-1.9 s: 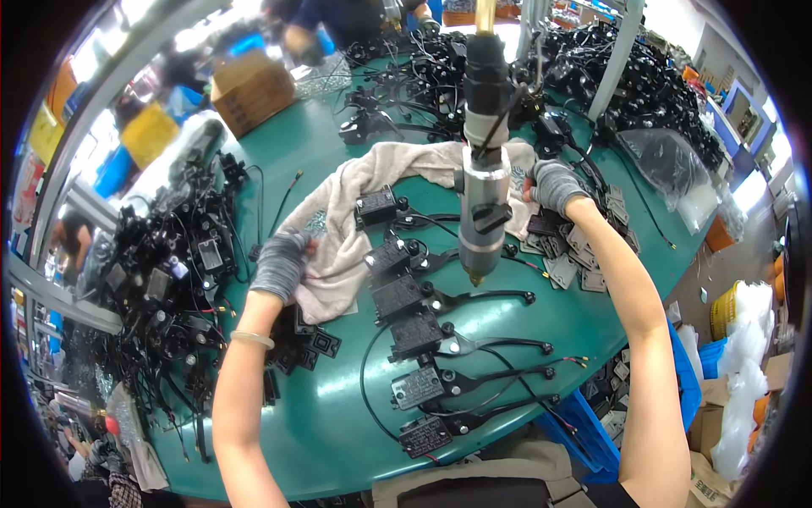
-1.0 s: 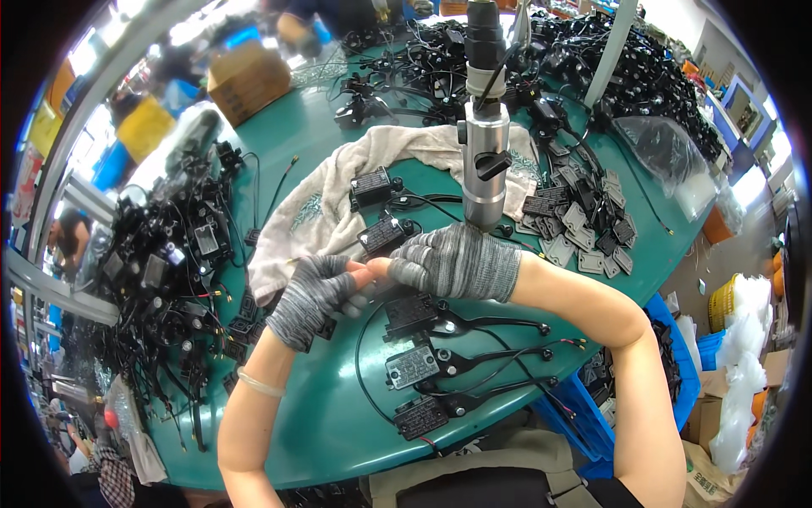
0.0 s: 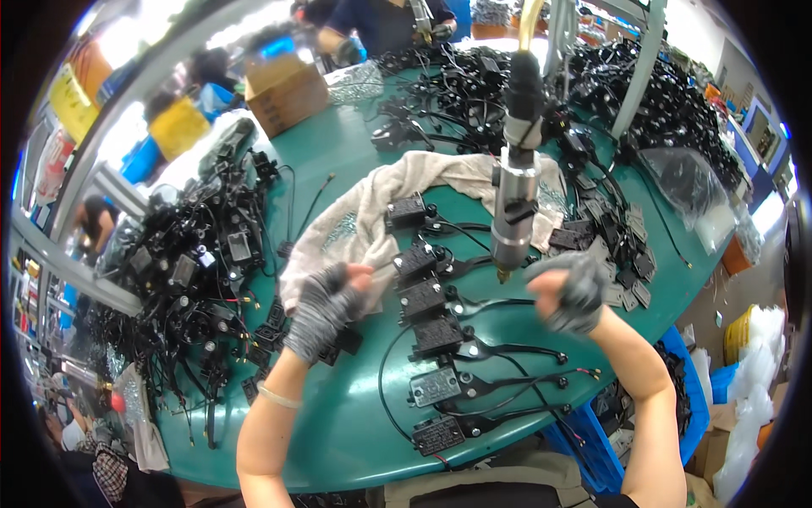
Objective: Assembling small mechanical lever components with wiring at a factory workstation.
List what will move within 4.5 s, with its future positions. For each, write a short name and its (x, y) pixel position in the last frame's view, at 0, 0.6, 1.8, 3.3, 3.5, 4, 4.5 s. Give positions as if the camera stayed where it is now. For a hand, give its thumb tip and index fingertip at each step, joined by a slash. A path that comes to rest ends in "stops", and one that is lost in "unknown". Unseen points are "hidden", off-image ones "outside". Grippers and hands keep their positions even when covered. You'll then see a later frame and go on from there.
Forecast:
left hand: (366, 280)/(367, 275) (342, 234)/(337, 229) (414, 345)/(418, 331) (331, 236)/(332, 226) (322, 236)/(319, 229) (326, 239)/(318, 235) (316, 252)/(308, 248)
right hand: (539, 278)/(530, 264) (536, 192)/(541, 187) (497, 317)/(496, 308) (555, 198)/(555, 184) (532, 195)/(532, 183) (529, 187)/(531, 183) (566, 234)/(555, 230)

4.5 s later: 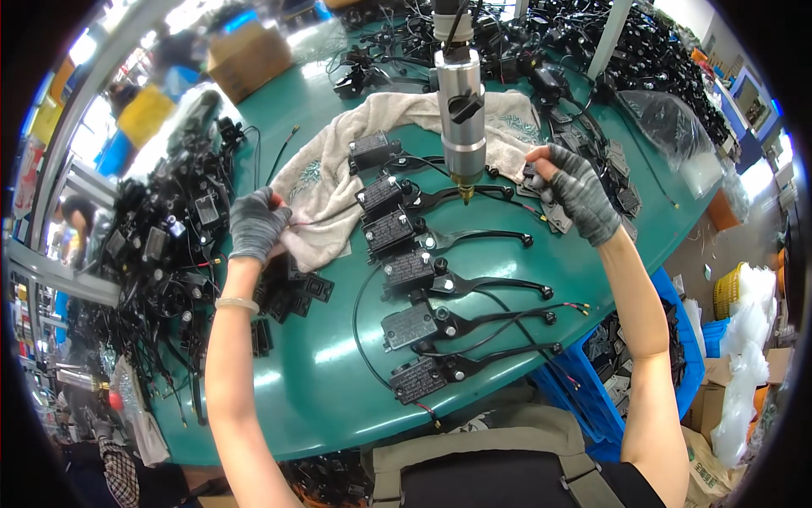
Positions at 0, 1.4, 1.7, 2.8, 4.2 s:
left hand: (283, 207)/(276, 204) (389, 327)/(390, 316) (390, 328)/(390, 319) (281, 194)/(281, 187) (415, 398)/(402, 389)
right hand: (538, 164)/(526, 162) (436, 332)/(431, 320) (434, 331)/(431, 319) (511, 122)/(513, 119) (437, 372)/(441, 362)

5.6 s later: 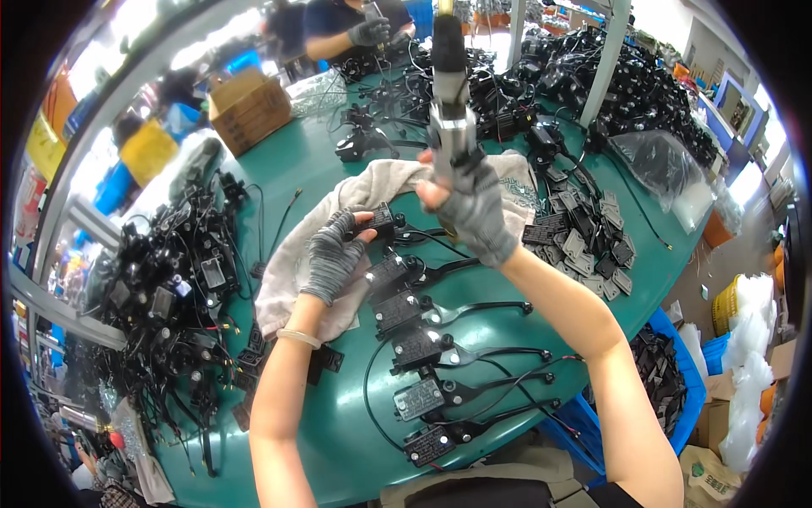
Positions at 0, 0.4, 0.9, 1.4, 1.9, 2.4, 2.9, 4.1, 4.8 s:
silver pneumatic screwdriver: (453, 132) (386, 102) (381, 108) (381, 107) (373, 109) (364, 106) (340, 120) (400, 136) (383, 150)
left hand: (374, 238)/(369, 217) (374, 235)/(369, 217) (375, 237)/(369, 218) (373, 237)/(368, 220) (373, 236)/(368, 219) (375, 237)/(367, 214) (375, 236)/(363, 211) (379, 279)/(368, 253) (385, 293)/(376, 264)
right hand: (420, 189)/(422, 164) (353, 146)/(355, 127) (350, 145)/(354, 128) (353, 144)/(353, 131) (346, 147)/(349, 137) (338, 145)/(339, 137) (315, 164)/(317, 151) (366, 193)/(362, 174) (359, 204)/(358, 192)

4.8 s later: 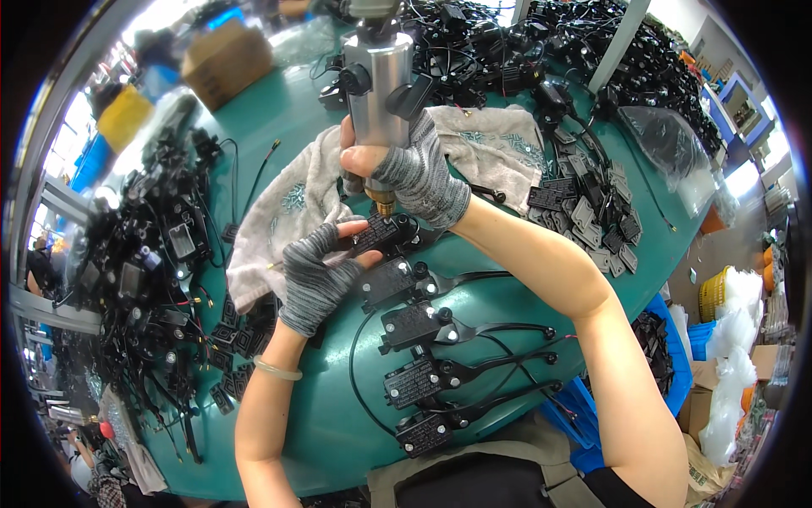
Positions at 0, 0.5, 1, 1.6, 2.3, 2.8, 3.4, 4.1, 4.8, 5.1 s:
silver pneumatic screwdriver: (379, 86) (344, 106) (316, 109) (324, 111) (353, 103) (420, 125) (407, 129) (358, 155) (385, 137) (429, 139)
left hand: (374, 258)/(363, 224) (374, 259)/(352, 228) (375, 256)/(353, 226) (377, 253)/(355, 226) (370, 254)/(354, 231) (385, 308)/(376, 277) (383, 307)/(377, 277) (386, 305)/(363, 257) (386, 302)/(367, 261) (385, 304)/(372, 263)
right hand: (345, 153)/(345, 139) (309, 185)/(300, 154) (297, 191)/(290, 166) (300, 190)/(294, 160) (318, 214)/(307, 168) (373, 219)/(357, 185) (366, 224)/(354, 195) (316, 258)/(302, 208) (336, 262)/(321, 212) (379, 232)/(362, 191)

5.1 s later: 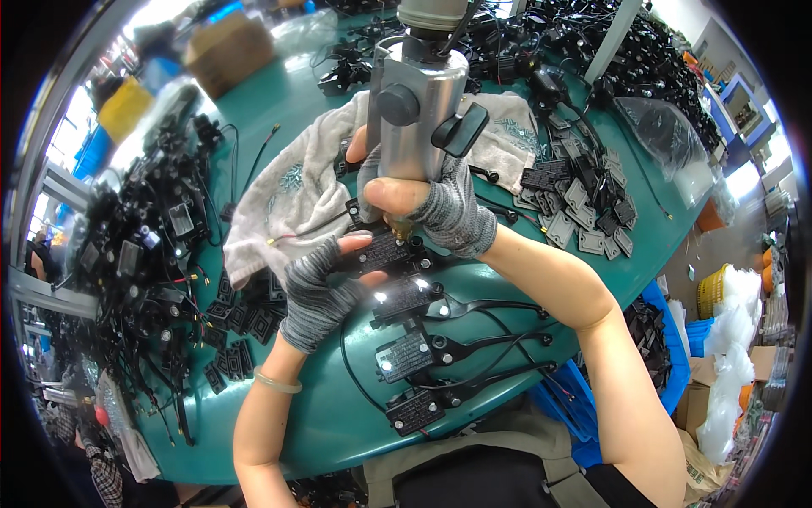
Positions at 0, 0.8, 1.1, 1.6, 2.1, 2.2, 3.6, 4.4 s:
silver pneumatic screwdriver: (419, 108) (478, 143) (480, 165) (457, 148) (456, 151) (418, 174) (332, 186) (353, 173)
left hand: (379, 280)/(366, 237) (384, 307)/(373, 266) (393, 322)/(384, 291) (392, 323)/(381, 296) (396, 321)/(385, 294) (393, 321)/(380, 292) (402, 322)/(380, 297) (400, 323)/(377, 282)
right hand: (370, 192)/(356, 158) (400, 241)/(375, 176) (404, 261)/(383, 192) (403, 246)/(381, 198) (389, 264)/(369, 215) (363, 280)/(343, 225) (312, 297)/(307, 242) (319, 282)/(303, 238)

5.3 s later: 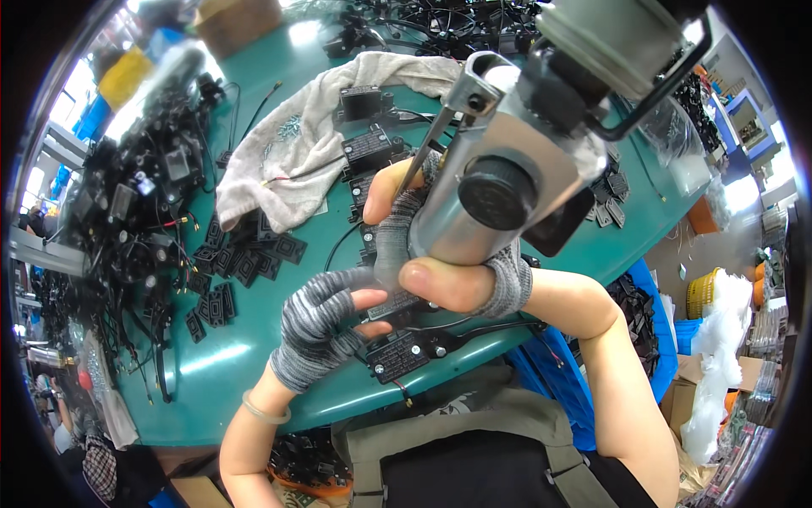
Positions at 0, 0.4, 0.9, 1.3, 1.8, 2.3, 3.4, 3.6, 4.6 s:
silver pneumatic screwdriver: (514, 171) (471, 156) (468, 159) (462, 162) (394, 170) (425, 161) (451, 183) (527, 204) (516, 248)
left hand: (385, 329)/(380, 296) (390, 326)/(376, 305) (384, 326)/(373, 302) (390, 322)/(373, 293) (393, 320)/(367, 289) (386, 319)/(368, 294) (386, 327)/(378, 304) (387, 327)/(377, 297) (401, 370)/(392, 354)
right hand: (394, 280)/(371, 209) (388, 269)/(362, 197) (380, 275)/(358, 218) (364, 284)/(336, 210) (325, 305)/(309, 253) (334, 311)/(315, 259) (388, 294)/(366, 242) (412, 330)/(383, 254) (408, 374)/(366, 294)

